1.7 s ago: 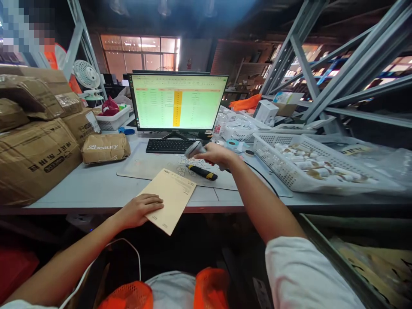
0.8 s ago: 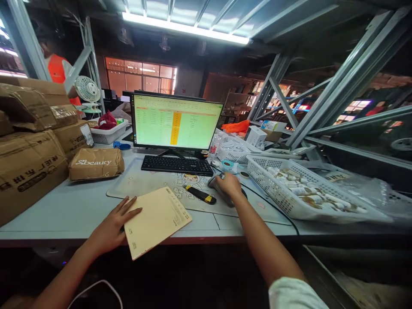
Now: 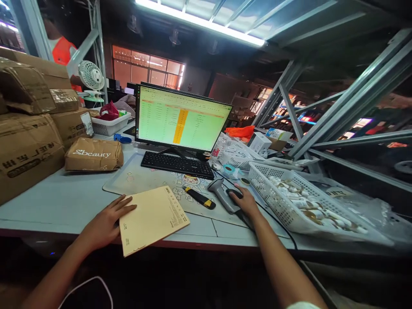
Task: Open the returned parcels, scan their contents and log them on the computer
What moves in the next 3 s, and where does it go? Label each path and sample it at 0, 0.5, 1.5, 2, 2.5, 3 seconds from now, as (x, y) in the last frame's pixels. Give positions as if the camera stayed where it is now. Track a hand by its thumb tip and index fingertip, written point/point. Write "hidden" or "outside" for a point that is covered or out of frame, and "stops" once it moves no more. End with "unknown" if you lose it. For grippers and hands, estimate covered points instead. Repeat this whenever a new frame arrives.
black computer mouse: (236, 195) (239, 196) (242, 196) stops

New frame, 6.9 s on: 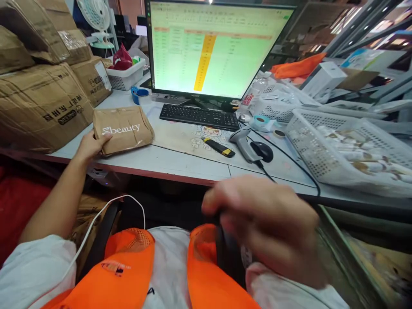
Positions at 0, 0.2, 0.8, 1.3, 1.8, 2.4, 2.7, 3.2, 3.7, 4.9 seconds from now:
grey handheld barcode scanner: (243, 142) (243, 142) (241, 141) (235, 121) (242, 129) (213, 135) (231, 136) (233, 137) stops
brown Sbeauty cardboard box: (123, 130) (124, 129) (169, 178) (172, 177) (167, 170) (164, 154) (166, 153) (144, 147) (156, 125) (157, 137)
black and yellow utility knife: (219, 148) (219, 148) (219, 148) (219, 148) (219, 148) (219, 148) (219, 148) (219, 148) (219, 148) (201, 137)
left hand: (115, 133)/(104, 134) (116, 142)/(99, 128) (135, 176)/(137, 158) (136, 172)/(143, 156) (136, 166)/(138, 152) (143, 158)/(136, 139) (143, 158)/(137, 140) (130, 152)/(121, 127) (147, 123)/(128, 81) (168, 137)/(166, 113)
right hand: (219, 201)/(201, 182) (233, 145)/(233, 130) (237, 151)/(245, 143) (245, 130)/(252, 127) (238, 138)/(242, 139) (208, 145)/(217, 135) (227, 145)/(238, 136) (218, 131)/(223, 121) (232, 117)/(230, 110) (199, 138)/(198, 131)

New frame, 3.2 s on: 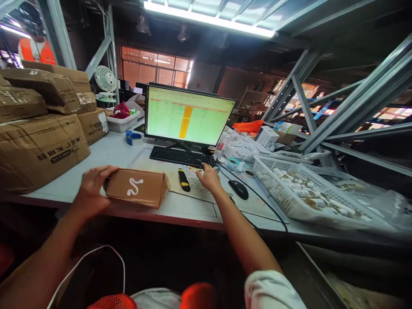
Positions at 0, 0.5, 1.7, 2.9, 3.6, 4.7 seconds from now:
brown Sbeauty cardboard box: (136, 188) (148, 169) (147, 177) (146, 166) (139, 174) (152, 181)
black and yellow utility knife: (183, 179) (183, 179) (186, 176) (183, 143) (166, 162) (193, 192)
left hand: (121, 192)/(117, 169) (141, 167)/(129, 134) (157, 177)/(156, 156) (137, 175)/(127, 152) (127, 182)/(112, 167) (143, 179)/(131, 157)
right hand: (199, 171)/(203, 163) (209, 160)/(207, 154) (184, 177)/(183, 171) (180, 146)/(179, 142) (169, 164)/(166, 156) (160, 160)/(162, 164)

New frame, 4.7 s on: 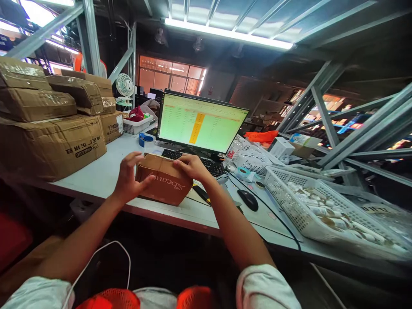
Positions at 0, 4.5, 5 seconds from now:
right hand: (173, 160)/(174, 165) (234, 195)/(239, 187) (219, 189)/(225, 190)

